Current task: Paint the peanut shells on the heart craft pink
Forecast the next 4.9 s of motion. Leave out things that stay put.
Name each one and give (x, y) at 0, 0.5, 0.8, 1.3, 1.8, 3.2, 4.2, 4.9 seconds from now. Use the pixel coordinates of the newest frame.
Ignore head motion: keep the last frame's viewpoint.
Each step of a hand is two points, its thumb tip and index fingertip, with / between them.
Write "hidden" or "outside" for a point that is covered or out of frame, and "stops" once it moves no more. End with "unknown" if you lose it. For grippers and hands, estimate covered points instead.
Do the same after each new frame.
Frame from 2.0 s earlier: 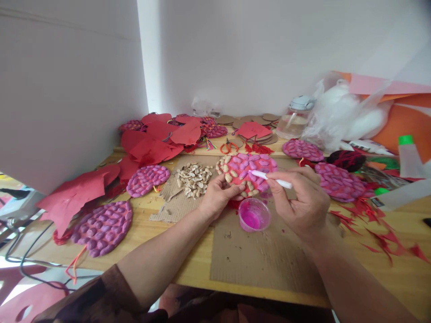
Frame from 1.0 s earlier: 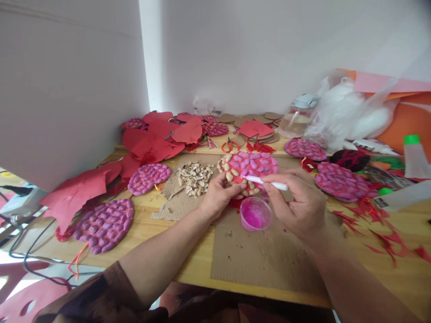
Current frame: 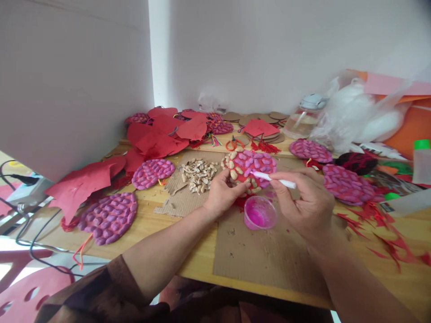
white paint brush pen: (274, 179) (272, 180) (269, 182) (265, 184) (265, 185) (268, 182) (266, 184) (277, 178)
right hand: (273, 180)/(271, 178) (272, 180)/(271, 178) (268, 182)/(267, 179) (263, 185)/(263, 184) (262, 184)/(263, 183) (268, 182)/(267, 180) (265, 184)/(264, 182) (275, 178)/(273, 176)

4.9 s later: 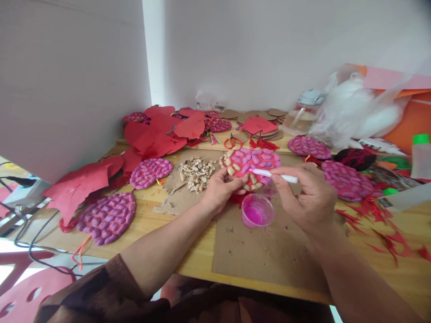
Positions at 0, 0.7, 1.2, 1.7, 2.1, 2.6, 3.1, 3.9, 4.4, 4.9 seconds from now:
heart craft with pink and unpainted peanut shells: (251, 167) (252, 167) (252, 167) (251, 167) (252, 166) (249, 162) (248, 161) (245, 157) stops
white paint brush pen: (275, 175) (273, 177) (274, 176) (269, 178) (273, 175) (271, 177) (270, 177) (279, 172) (266, 203) (259, 204)
left hand: (252, 178)/(243, 173) (255, 180)/(244, 176) (254, 180)/(245, 175) (254, 180)/(245, 175) (253, 180)/(244, 174) (252, 180)/(244, 174) (247, 174)/(240, 175) (242, 169)/(237, 170) stops
right hand: (272, 175)/(271, 173) (272, 176)/(270, 174) (272, 176)/(270, 174) (270, 177)/(268, 175) (273, 175)/(272, 173) (273, 176)/(270, 174) (270, 177)/(268, 174) (280, 174)/(277, 172) (259, 201)/(262, 205) (253, 203)/(254, 210)

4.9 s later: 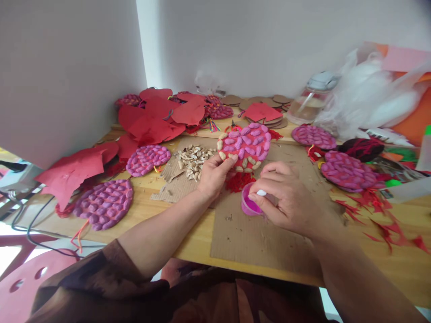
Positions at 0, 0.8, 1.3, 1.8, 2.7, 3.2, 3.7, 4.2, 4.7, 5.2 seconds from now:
white paint brush pen: (260, 193) (260, 193) (290, 163) (287, 164) (283, 165) (286, 164) (287, 165) (283, 167) (290, 179) (266, 194)
right hand: (254, 192)/(254, 199) (252, 193)/(253, 199) (293, 163)/(289, 159) (288, 164)/(283, 165) (285, 164)/(281, 165) (286, 165)/(282, 164) (287, 164)/(285, 166) (284, 167)/(281, 167) (290, 170)/(286, 178) (255, 194)/(259, 201)

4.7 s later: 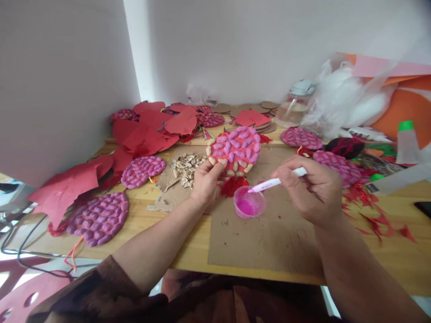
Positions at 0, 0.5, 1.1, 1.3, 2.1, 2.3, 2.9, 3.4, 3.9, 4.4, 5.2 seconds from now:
heart craft with pink and unpainted peanut shells: (235, 150) (240, 152) (241, 155) (242, 156) (243, 157) (242, 156) (241, 155) (243, 155) (241, 155) stops
white paint brush pen: (277, 180) (257, 196) (249, 200) (248, 198) (254, 193) (254, 193) (274, 172) (267, 170) (271, 168) (270, 168) (265, 172)
left hand: (230, 160)/(226, 163) (235, 162)/(230, 166) (236, 163)/(233, 167) (237, 164)/(234, 169) (238, 165)/(235, 168) (238, 165)/(234, 170) (235, 163)/(234, 169) (237, 165)/(235, 171) (236, 163)/(234, 169) (235, 161)/(232, 166) (233, 161)/(230, 166)
right hand: (275, 172)/(273, 179) (247, 197)/(251, 203) (245, 201)/(243, 204) (244, 198)/(244, 202) (244, 194)/(250, 199) (245, 194)/(250, 200) (275, 168)/(271, 169) (268, 171)/(266, 170) (271, 168)/(269, 167) (270, 169)/(267, 167) (265, 171)/(264, 171)

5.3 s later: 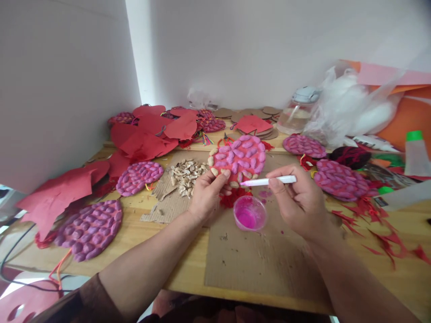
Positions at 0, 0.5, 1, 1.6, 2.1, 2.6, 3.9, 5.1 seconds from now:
white paint brush pen: (268, 181) (274, 179) (274, 179) (271, 181) (273, 183) (271, 197) (258, 201) (251, 203)
small clear cup of pink paint: (249, 214) (249, 214) (249, 214) (249, 214) (249, 214) (249, 214) (248, 210) (235, 203)
right hand: (270, 181)/(269, 181) (273, 180)/(272, 178) (275, 179)/(274, 179) (272, 180)/(272, 180) (271, 184)/(271, 183) (268, 196)/(268, 195) (255, 201)/(254, 200) (247, 203)/(245, 202)

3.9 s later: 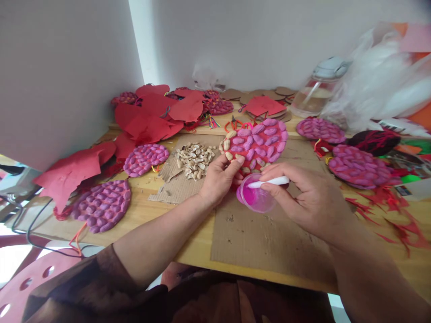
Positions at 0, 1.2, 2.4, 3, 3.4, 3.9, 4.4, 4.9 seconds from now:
white paint brush pen: (268, 183) (262, 184) (272, 183) (299, 159) (292, 164) stops
small clear cup of pink paint: (257, 193) (243, 185) (243, 188) (243, 188) (243, 189) stops
right hand: (265, 183)/(265, 182) (257, 184)/(256, 183) (268, 183)/(268, 181) (301, 155)/(300, 155) (292, 161)/(292, 162) (291, 161)/(291, 161) (289, 163)/(290, 165) (290, 164)/(290, 164)

